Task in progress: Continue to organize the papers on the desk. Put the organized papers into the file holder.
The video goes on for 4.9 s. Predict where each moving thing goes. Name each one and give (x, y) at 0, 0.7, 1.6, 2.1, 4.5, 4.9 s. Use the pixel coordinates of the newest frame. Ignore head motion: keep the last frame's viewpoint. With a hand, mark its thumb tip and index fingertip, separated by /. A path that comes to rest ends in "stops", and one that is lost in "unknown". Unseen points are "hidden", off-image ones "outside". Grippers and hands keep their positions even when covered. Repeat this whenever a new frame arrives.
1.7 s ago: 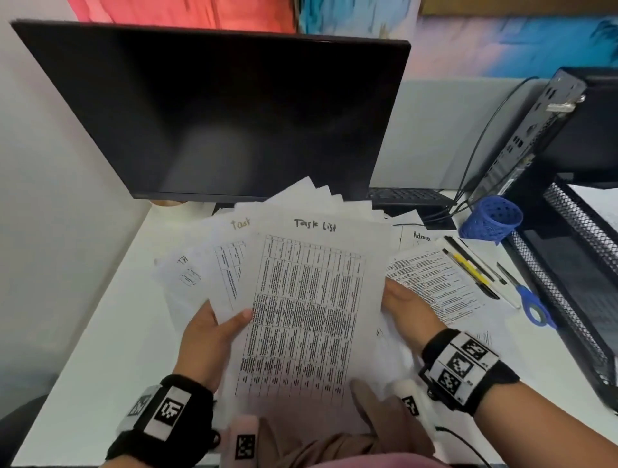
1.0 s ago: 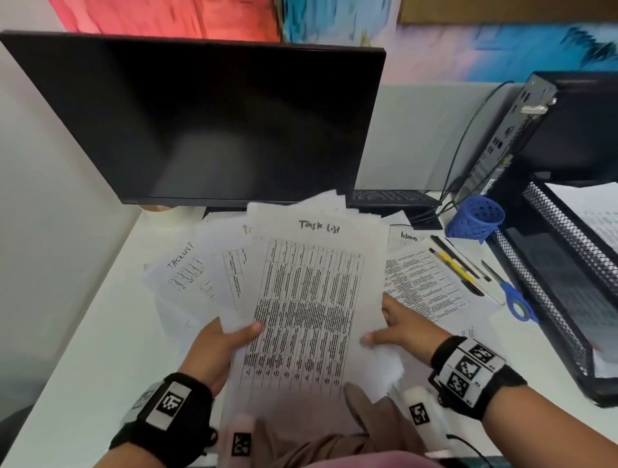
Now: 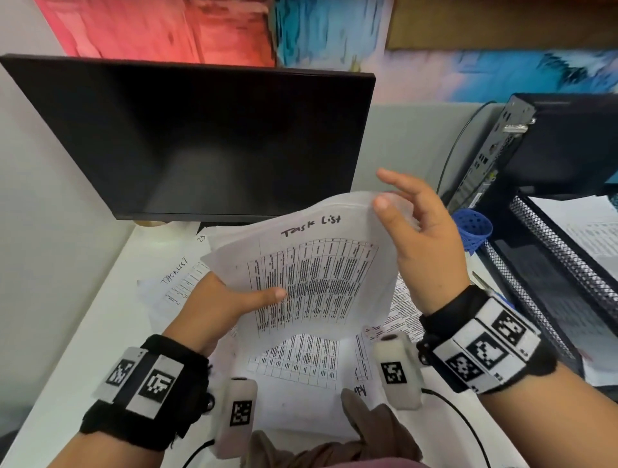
stack of papers headed Task List: (307, 275) (304, 269) (317, 263) (341, 266) hidden (577, 320)
left hand: (290, 299)/(280, 260) (274, 276)/(265, 261) (268, 283)/(272, 270) (297, 284)/(302, 259) unknown
right hand: (379, 199)/(380, 175) (362, 219)/(399, 162) (372, 292)/(362, 274) (417, 358)/(414, 330) unknown

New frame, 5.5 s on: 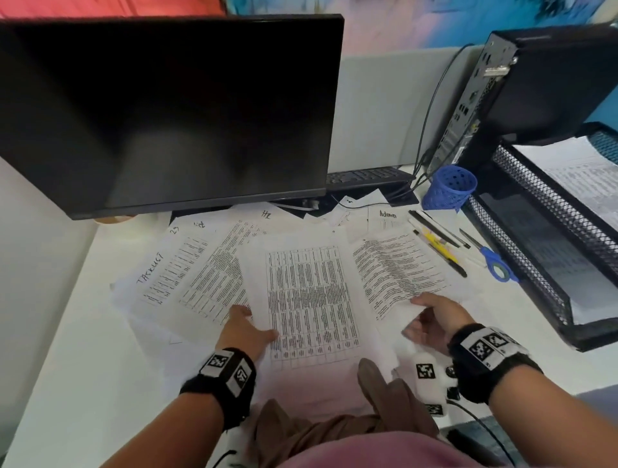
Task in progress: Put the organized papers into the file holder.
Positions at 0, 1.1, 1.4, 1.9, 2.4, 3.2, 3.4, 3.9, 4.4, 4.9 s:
stack of printed table sheets: (309, 304) (282, 285) (297, 285) (339, 239) (340, 260) (383, 296) (386, 295) (352, 295) (365, 293) (341, 303)
left hand: (279, 331)/(254, 317) (245, 297)/(243, 296) (256, 295)/(255, 290) (284, 254)/(287, 246) (296, 277)/(285, 261) (219, 316)/(178, 304) (234, 325)/(201, 295) (281, 333)/(264, 323) (252, 321)/(227, 302) (269, 340)/(272, 350)
right hand: (410, 303)/(416, 309) (452, 294)/(458, 300) (468, 281)/(471, 279) (447, 245)/(444, 232) (383, 266)/(386, 257) (411, 307)/(418, 313) (414, 312)/(419, 314) (385, 304)/(407, 311) (394, 306)/(415, 314) (373, 310)/(390, 318)

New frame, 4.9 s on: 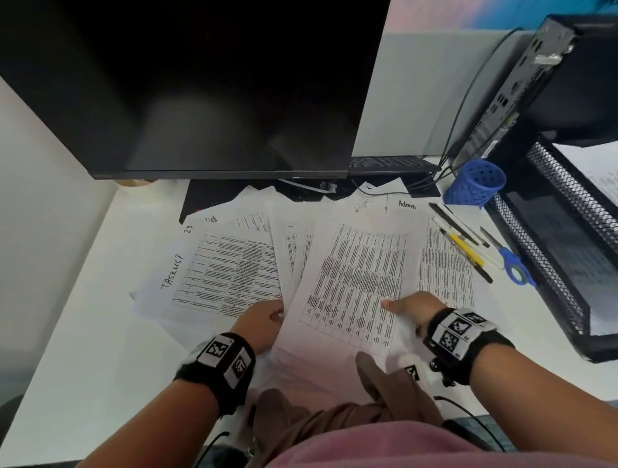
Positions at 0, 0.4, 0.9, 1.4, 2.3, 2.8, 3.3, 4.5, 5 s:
stack of printed table sheets: (352, 288) (358, 285) (351, 284) (363, 271) (302, 296) (310, 295) (312, 299) (309, 276) (315, 237)
left hand: (277, 317)/(280, 326) (181, 310)/(147, 300) (171, 289)/(149, 303) (174, 290)/(172, 301) (274, 320)/(261, 305) (244, 330)/(254, 293) (269, 316)/(272, 283) (274, 271)/(263, 242) (304, 254)/(278, 212)
right hand: (383, 298)/(399, 308) (392, 297)/(403, 298) (383, 302)/(386, 303) (398, 302)/(409, 300) (374, 307)/(365, 284) (403, 254)/(406, 253) (396, 232)/(388, 217) (370, 251)/(372, 230) (388, 225)/(425, 177)

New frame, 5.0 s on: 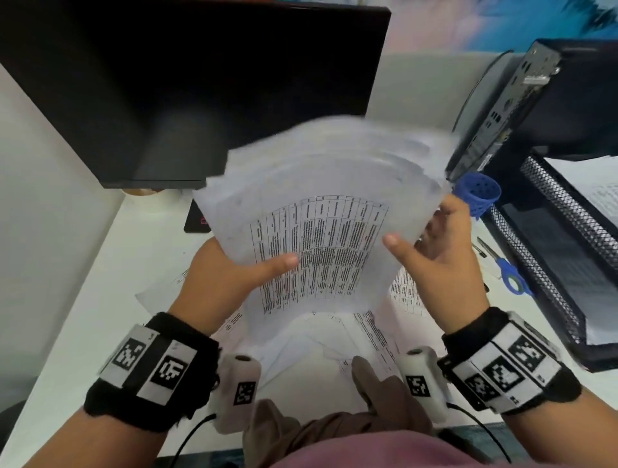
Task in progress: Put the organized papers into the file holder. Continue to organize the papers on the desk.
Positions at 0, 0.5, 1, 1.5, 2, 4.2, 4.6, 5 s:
stack of printed table sheets: (317, 243) (318, 242) (311, 238) (313, 218) (307, 228) hidden hidden hidden
left hand: (307, 258)/(282, 219) (297, 262)/(286, 225) (267, 237)/(255, 212) (249, 227)/(239, 199) (257, 255)/(251, 230) unknown
right hand: (386, 232)/(421, 188) (412, 150)/(409, 164) (382, 177)/(387, 142) (381, 224)/(375, 202) (364, 254)/(359, 238) unknown

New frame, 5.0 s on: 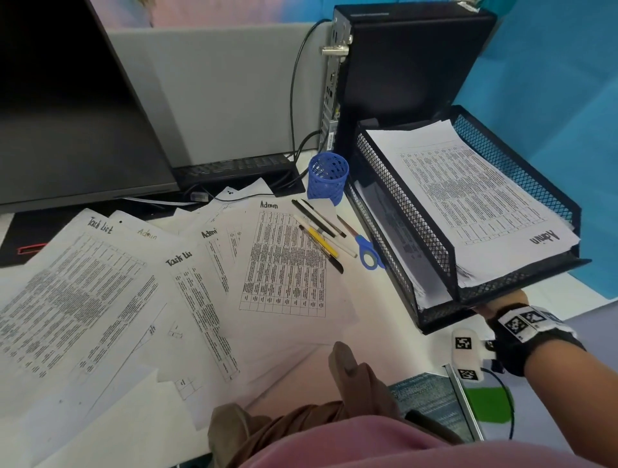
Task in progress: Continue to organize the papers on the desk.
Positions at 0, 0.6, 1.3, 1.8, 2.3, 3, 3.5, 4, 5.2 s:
bundle of Task List and hole-punched sheets: (66, 304) (66, 304) (135, 329) (158, 341) (176, 339) (148, 326) (170, 333) (169, 308) (234, 272)

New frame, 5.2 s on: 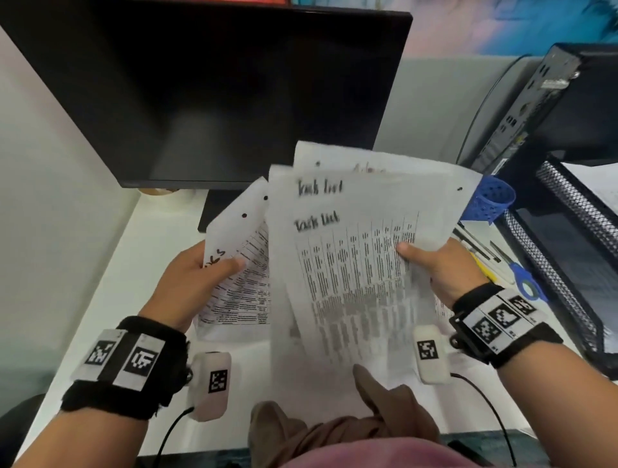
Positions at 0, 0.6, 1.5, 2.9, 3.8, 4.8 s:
bundle of Task List and hole-punched sheets: (352, 275) (328, 264) (316, 217) (283, 316) (301, 313) (318, 312)
printed sheets headed Admin: (448, 276) (448, 276) (448, 276) (448, 276) (456, 278) (400, 280)
left hand: (247, 260)/(248, 246) (278, 219)/(279, 229) (252, 197)/(225, 166) (238, 300)/(236, 295) (255, 295)/(254, 285) (295, 288)/(298, 279)
right hand: (392, 242)/(393, 231) (357, 227)/(353, 208) (365, 200)/(372, 179) (395, 313)/(421, 287) (406, 308)/(421, 294) (345, 300)/(364, 306)

